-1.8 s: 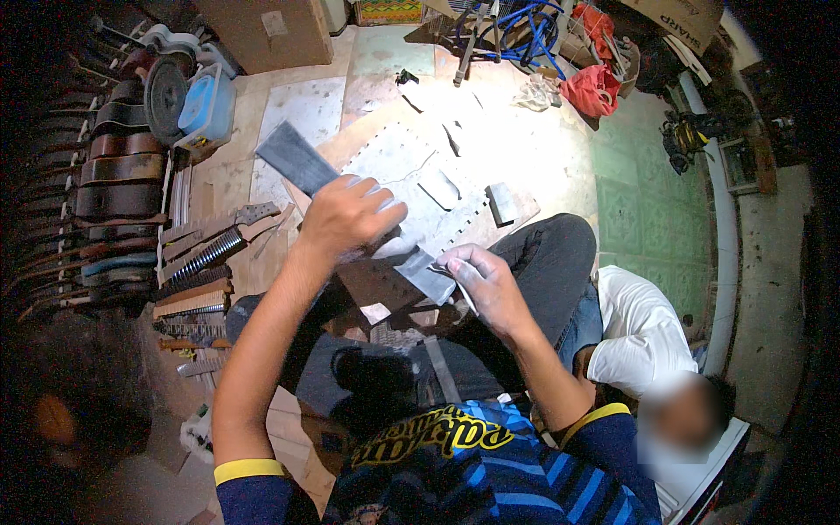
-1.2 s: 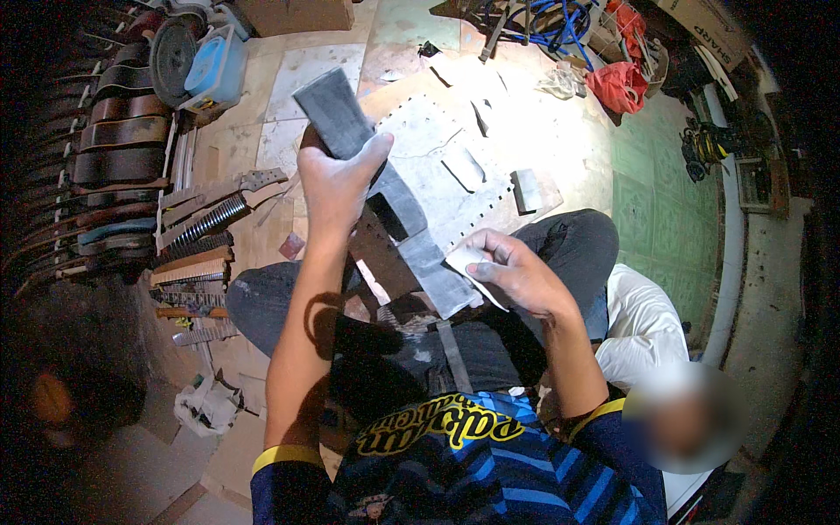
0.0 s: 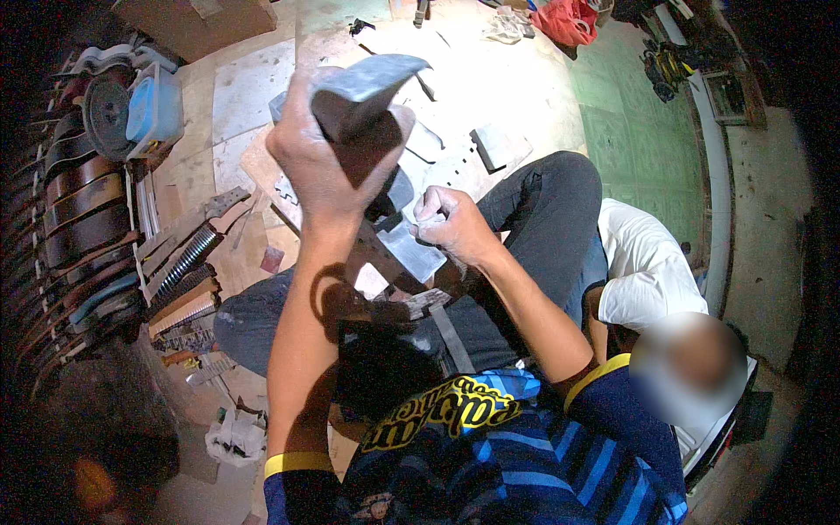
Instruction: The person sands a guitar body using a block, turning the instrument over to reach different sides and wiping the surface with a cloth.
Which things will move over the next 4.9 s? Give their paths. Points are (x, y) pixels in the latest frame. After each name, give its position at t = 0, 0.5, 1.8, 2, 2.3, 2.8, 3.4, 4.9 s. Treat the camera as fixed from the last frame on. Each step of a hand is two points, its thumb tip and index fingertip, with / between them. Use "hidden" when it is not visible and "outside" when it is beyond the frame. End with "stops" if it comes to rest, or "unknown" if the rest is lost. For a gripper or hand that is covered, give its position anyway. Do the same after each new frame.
gray electric guitar body: (377, 177) (375, 164) (360, 171) (349, 165) (342, 169) (332, 169) (329, 180) (310, 170)
small folded sandpaper piece: (428, 223) (430, 217) (433, 248) (426, 243) (424, 247) (413, 237) (380, 208) (379, 217)
left hand: (404, 112)/(345, 82) (401, 99)/(346, 76) (386, 91)/(339, 60) (368, 89)/(328, 68) (355, 90)/(318, 72) (337, 92)/(309, 80) (338, 103)/(305, 88) (305, 87)/(282, 95)
right hand: (408, 224)/(428, 217) (412, 225)/(430, 217) (427, 260)/(440, 252) (414, 247)/(426, 240) (413, 254)/(429, 247) (402, 240)/(422, 234) (374, 220)/(395, 217) (371, 230)/(386, 221)

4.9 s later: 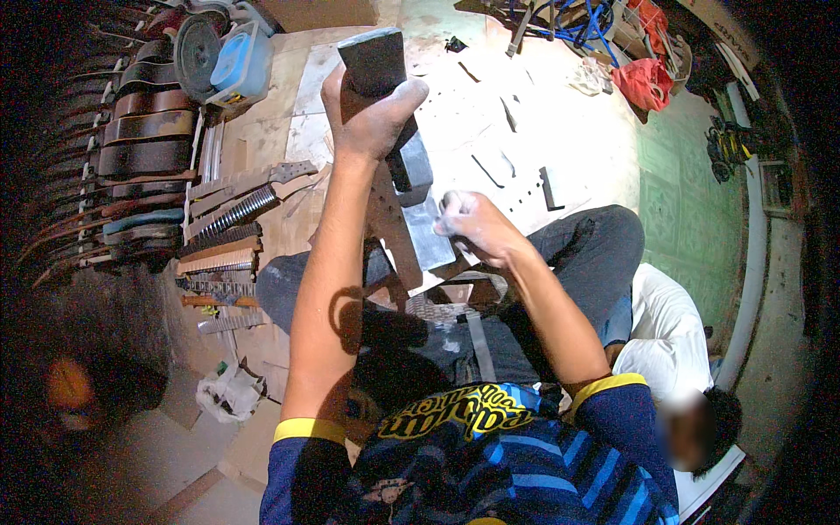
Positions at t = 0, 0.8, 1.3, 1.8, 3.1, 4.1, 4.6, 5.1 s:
gray electric guitar body: (406, 157) (401, 151) (423, 152) (414, 154) (396, 158) (385, 179) (461, 151) (494, 209)
small folded sandpaper piece: (446, 220) (463, 176) (545, 200) (485, 148) hidden hidden hidden hidden
left hand: (422, 85)/(398, 86) (405, 79)/(388, 87) (398, 108)/(365, 93) (388, 111)/(357, 94) (327, 100)/(304, 101) (295, 141)/(298, 161) (443, 253)/(435, 199) (425, 244)/(414, 218)
right hand: (436, 230)/(453, 225) (447, 177)/(456, 179) (533, 189)/(536, 189) (475, 171)/(475, 128) (453, 145)/(459, 96) (502, 207)/(469, 177) (500, 192)/(491, 162) (576, 209)/(530, 184)

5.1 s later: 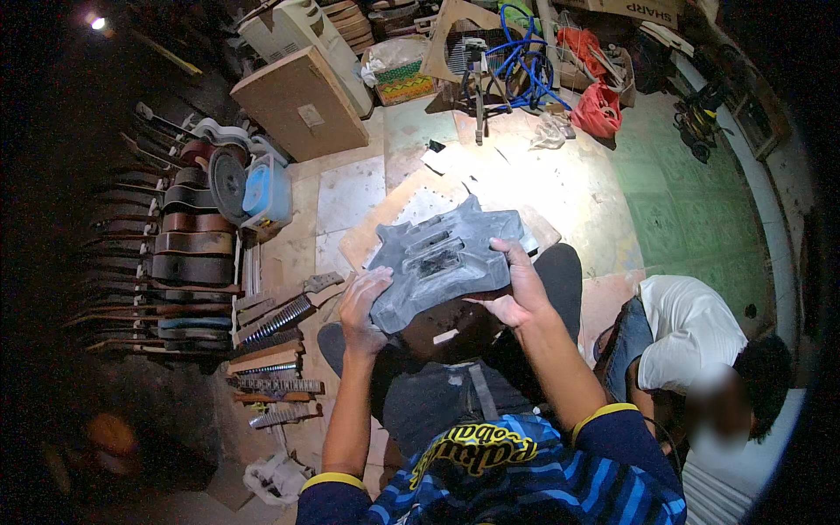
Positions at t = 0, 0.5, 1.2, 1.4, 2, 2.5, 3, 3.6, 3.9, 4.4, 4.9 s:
gray electric guitar body: (440, 260) (437, 276) (456, 274) (457, 270) (447, 223) (451, 256) (433, 273) (427, 274) (424, 275) (434, 270) (438, 272)
small folded sandpaper piece: hidden hidden hidden hidden hidden hidden (510, 256) (518, 229) (512, 253) (521, 223) (527, 210)
left hand: (400, 297)/(386, 279) (407, 309)/(399, 290) (426, 302)/(426, 277) (431, 299)/(431, 270) (427, 238)/(409, 207) (429, 282)/(429, 256) (435, 305)/(444, 282) (442, 299)/(449, 279) stops
right hand: (496, 237)/(467, 236) (497, 242)/(466, 246) (519, 257)/(523, 270) (527, 250)/(525, 260) (478, 265)/(474, 262) (452, 292)/(451, 282) (510, 259)/(525, 245) (514, 223)/(528, 225) (516, 262)/(522, 246) (515, 223)/(523, 225) (518, 227)/(527, 222)

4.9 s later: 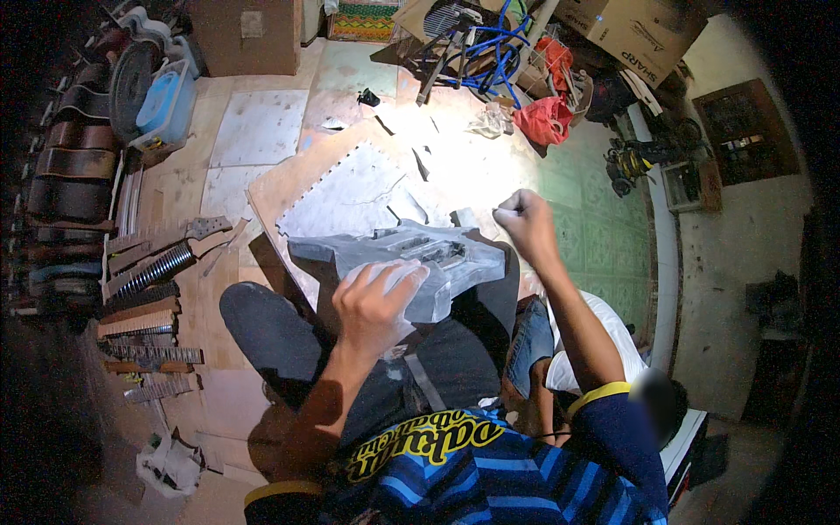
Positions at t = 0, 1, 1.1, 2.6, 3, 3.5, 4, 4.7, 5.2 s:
gray electric guitar body: (407, 265) (413, 259) (415, 261) (432, 243) (440, 240) (445, 212) (456, 226) (424, 250) (446, 211)
small folded sandpaper piece: (505, 213) (481, 241) (469, 237) (457, 264) (466, 250) (472, 222) (499, 217) hidden hidden
left hand: (409, 297)/(420, 274) (401, 288)/(415, 267) (403, 289)/(418, 269) (404, 266)/(399, 239) (408, 263)/(395, 231) (423, 235)/(401, 205) (427, 262)/(417, 225) (405, 299)/(413, 266) (386, 233)/(385, 182)
right hand: (490, 227)/(500, 224) (480, 260)/(481, 248) (467, 242)/(475, 235) (451, 259)/(458, 262) (461, 245)/(468, 249) (469, 207)/(475, 220) (494, 207)/(499, 217) (459, 237)/(424, 231) (480, 264)/(475, 247)

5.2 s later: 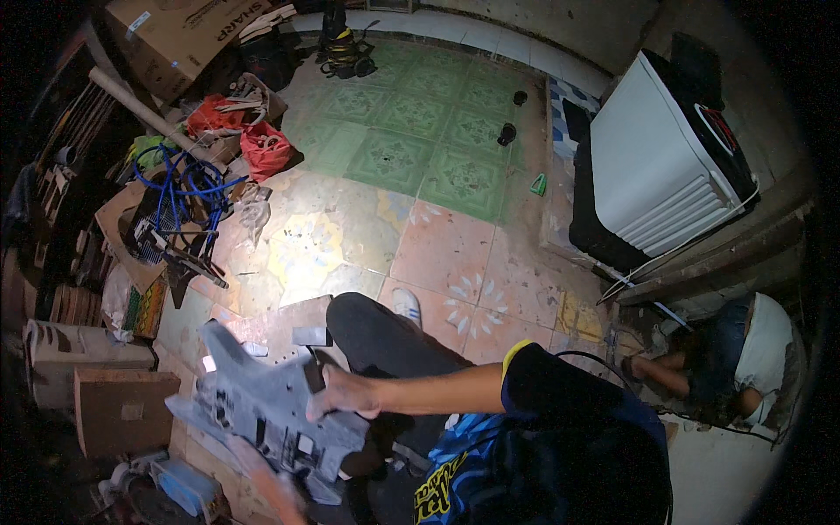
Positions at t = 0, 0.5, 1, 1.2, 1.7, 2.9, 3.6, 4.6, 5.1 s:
gray electric guitar body: (269, 413) (284, 453) (332, 370) (421, 299) (532, 269) (718, 378) (734, 366) (726, 408) (720, 428)
left hand: (280, 458)/(246, 439) (213, 447)/(196, 437) (286, 315)/(271, 299) (379, 258)/(363, 242) (556, 267)/(546, 256) (666, 321)/(661, 317) (461, 297)/(457, 289) (452, 298)/(448, 293) (455, 297)/(449, 292)
right hand: (310, 415)/(299, 404) (305, 444)/(308, 428) (410, 377)/(406, 352) (470, 297)/(459, 272) (565, 309)/(562, 305) (713, 401)/(712, 403) (734, 373)/(734, 392) (729, 401)/(728, 416) (721, 428)/(720, 437)

